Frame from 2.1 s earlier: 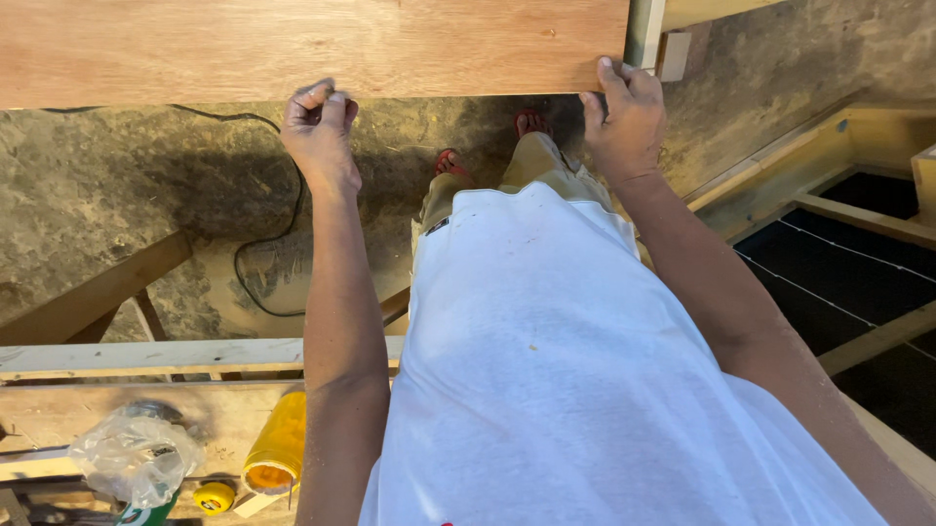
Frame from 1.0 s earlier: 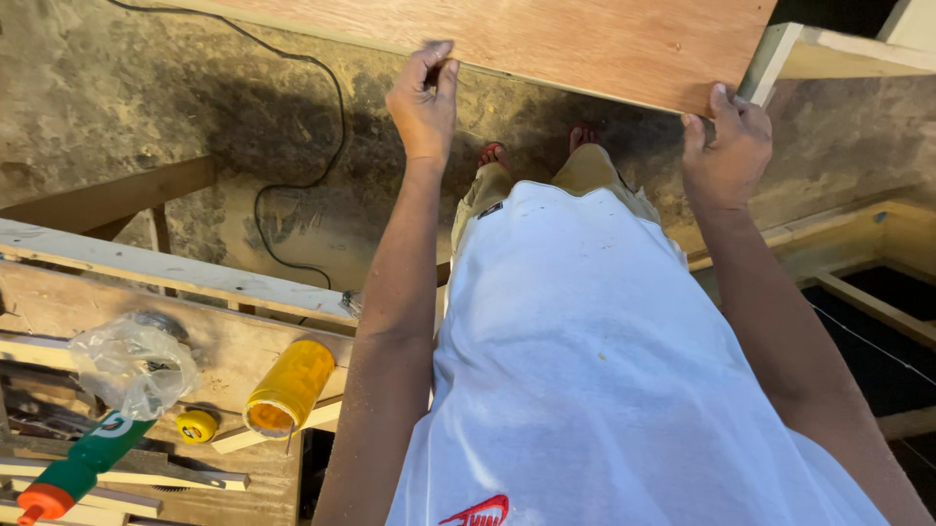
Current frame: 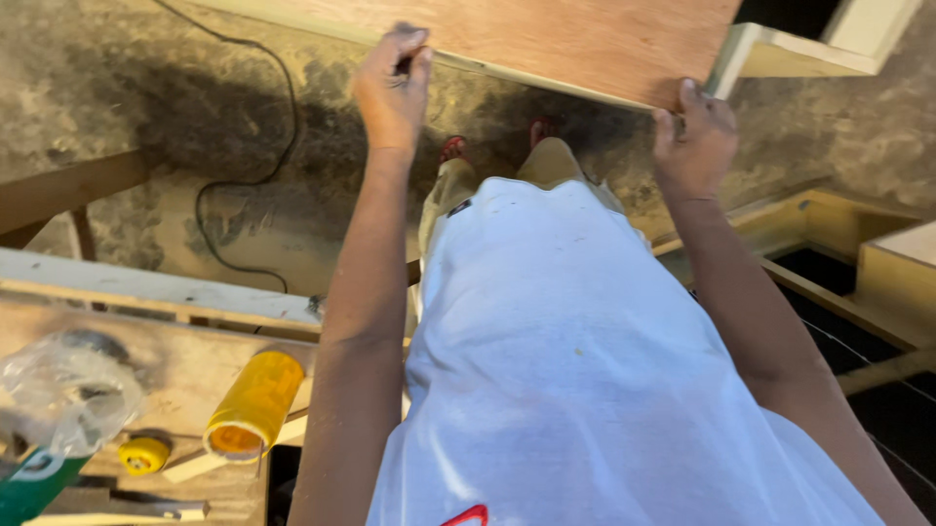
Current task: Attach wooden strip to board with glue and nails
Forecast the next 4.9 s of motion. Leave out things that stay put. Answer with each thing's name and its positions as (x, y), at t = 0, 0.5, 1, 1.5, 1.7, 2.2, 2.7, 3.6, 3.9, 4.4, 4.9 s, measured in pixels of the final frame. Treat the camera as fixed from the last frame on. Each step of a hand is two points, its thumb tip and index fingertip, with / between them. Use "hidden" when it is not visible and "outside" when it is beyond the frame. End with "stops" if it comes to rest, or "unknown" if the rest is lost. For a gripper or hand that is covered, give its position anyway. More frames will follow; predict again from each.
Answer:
left hand: (425, 62)/(427, 46) (450, 41)/(444, 54) (438, 37)/(422, 67) (393, 64)/(393, 88) (416, 56)/(413, 70) (452, 166)/(428, 158) (379, 441)/(376, 437) (278, 502)/(282, 498) outside outside outside
right hand: (664, 119)/(689, 91) (690, 123)/(689, 89) (694, 111)/(695, 89) (670, 62)/(669, 56) (683, 70)/(685, 71) (742, 71)/(737, 69) (548, 19)/(603, 51) (60, 273)/(55, 264) outside outside outside

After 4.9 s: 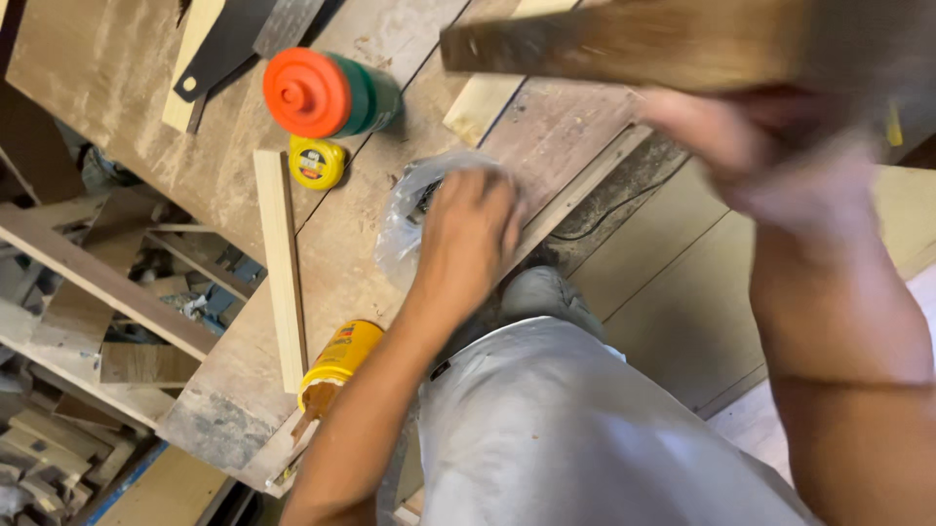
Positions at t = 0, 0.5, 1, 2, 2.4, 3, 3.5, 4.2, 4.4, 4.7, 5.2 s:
claw hammer with wooden handle: (717, 44) (798, 322) (747, 327) (723, 503) outside outside outside outside outside outside outside
small metal nail: hidden hidden hidden (665, 136) hidden hidden hidden hidden outside outside outside
left hand: (524, 212)/(512, 205) (493, 67)/(485, 42) (566, 46)/(562, 55) (642, 136)/(630, 138) (669, 477)/(667, 475) outside outside outside outside outside outside
right hand: (644, 106)/(685, 97) (793, 352)/(826, 318) (734, 344)/(748, 318) (715, 508)/(729, 471) outside outside outside outside outside outside outside

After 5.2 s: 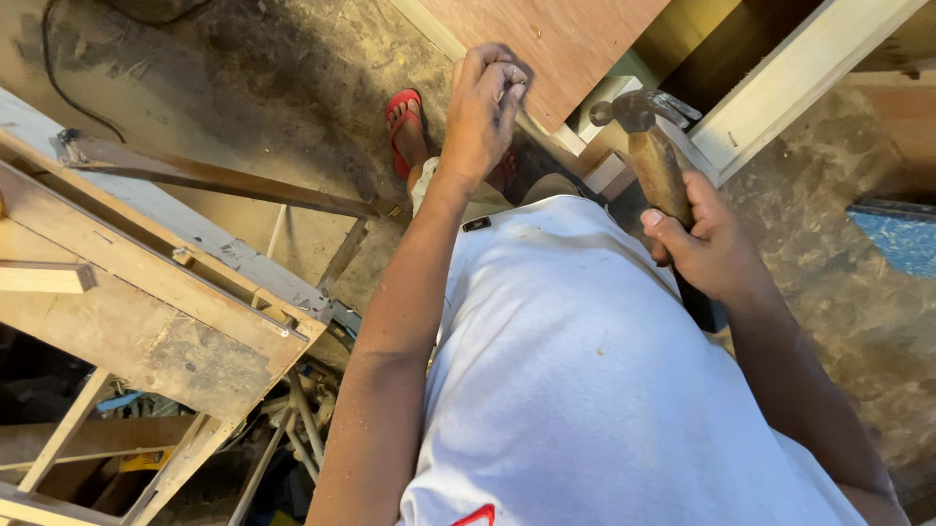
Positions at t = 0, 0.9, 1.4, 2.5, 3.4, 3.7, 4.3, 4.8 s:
claw hammer with wooden handle: (663, 183) (611, 119) (590, 95) (612, 112) (602, 91) (586, 106) (584, 106) (596, 91)
left hand: (517, 95)/(517, 92) (517, 89)/(518, 89) (517, 89)/(520, 89) (500, 86)/(506, 57) (506, 76)/(505, 60) (536, 93)/(509, 55) (523, 85)/(511, 61) (507, 94)/(504, 57)
right hand: (650, 222)/(654, 191) (620, 173)/(628, 94) (607, 159)/(604, 75) (620, 163)/(631, 86) (618, 157)/(622, 76) (613, 168)/(608, 95) (605, 168)/(597, 90) (617, 152)/(621, 73)

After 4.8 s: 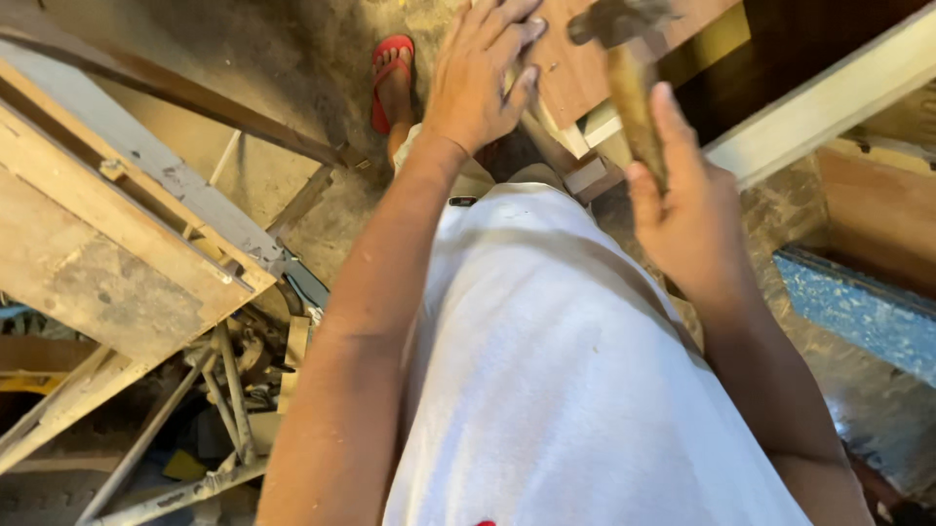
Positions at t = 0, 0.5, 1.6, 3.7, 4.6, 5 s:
claw hammer with wooden handle: (633, 102) (628, 107) (624, 116) hidden (571, 57) outside
left hand: (534, 77)/(540, 37) (512, 66)/(537, 35) (495, 70)/(538, 40) (721, 180)/(750, 179) outside outside
right hand: (638, 170)/(663, 90) (634, 173)/(657, 92) (617, 185)/(641, 117) (720, 398)/(749, 372) (567, 124)/(594, 55) (544, 46)/outside

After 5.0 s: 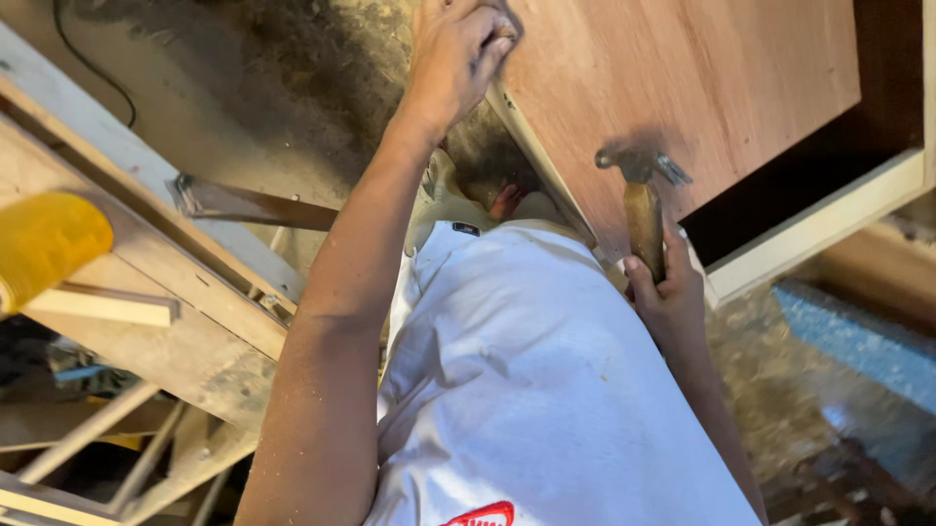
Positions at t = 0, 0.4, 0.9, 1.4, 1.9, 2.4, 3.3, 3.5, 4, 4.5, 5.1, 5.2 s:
claw hammer with wooden handle: (643, 222) (615, 171) (567, 91) (550, 80) (600, 112) (604, 197) (659, 209) (641, 165) (576, 93) (582, 80) (602, 107) (603, 114)
left hand: (505, 47)/(503, 54) (503, 48)/(505, 44) (496, 54)/(501, 51) (492, 50)/(488, 54) (479, 63)/(467, 31) (535, 125)/(488, 87) (544, 100)/(489, 92) (549, 84)/(483, 85) (551, 74)/(477, 73) (549, 71)/(478, 73) (511, 72)/(478, 74) (511, 69)/(480, 69)
right hand: (632, 266)/(653, 219) (610, 225)/(638, 169) (577, 164)/(595, 90) (568, 159)/(576, 76) (596, 171)/(626, 102) (604, 242)/(634, 185) (662, 268)/(673, 204) (645, 227)/(673, 160) (607, 162)/(602, 92) (612, 150)/(614, 74) (633, 184)/(639, 111) (634, 185)/(639, 113)

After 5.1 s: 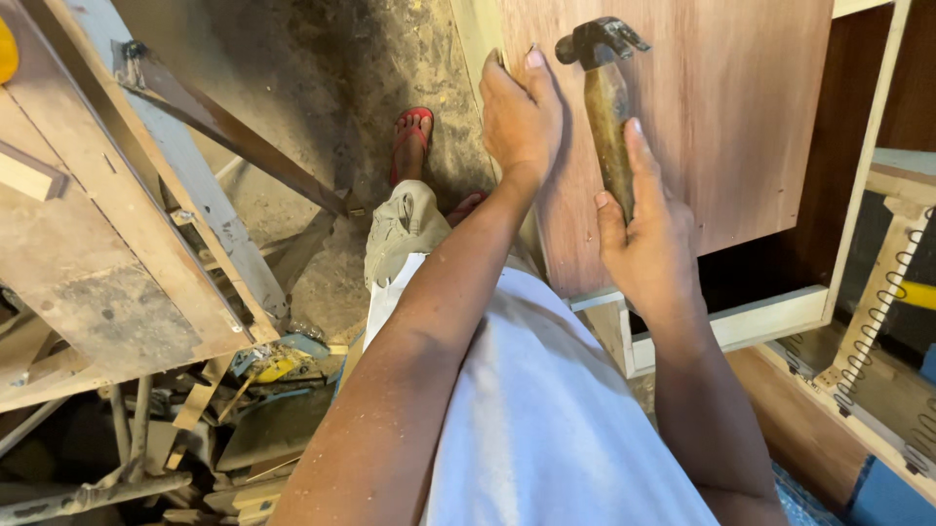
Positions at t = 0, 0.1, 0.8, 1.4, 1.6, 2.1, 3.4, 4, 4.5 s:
claw hammer with wooden handle: (607, 120) (606, 127) (618, 82) (617, 90) (576, 107) (619, 87) (585, 147) (599, 150) (601, 157)
left hand: (531, 65)/(495, 63) (531, 62)/(499, 60) (536, 60)/(498, 55) (525, 69)/(499, 59) (495, 81)/(490, 70) (496, 82)/(488, 71) (419, 13)/(426, 15) unknown
right hand: (611, 206)/(639, 134) (611, 207)/(639, 136) (610, 169)/(642, 91) (618, 163)/(649, 82) (599, 175)/(615, 105) (607, 171)/(644, 104) (572, 205)/(606, 176) (573, 189)/(605, 197) (576, 198)/(609, 193)

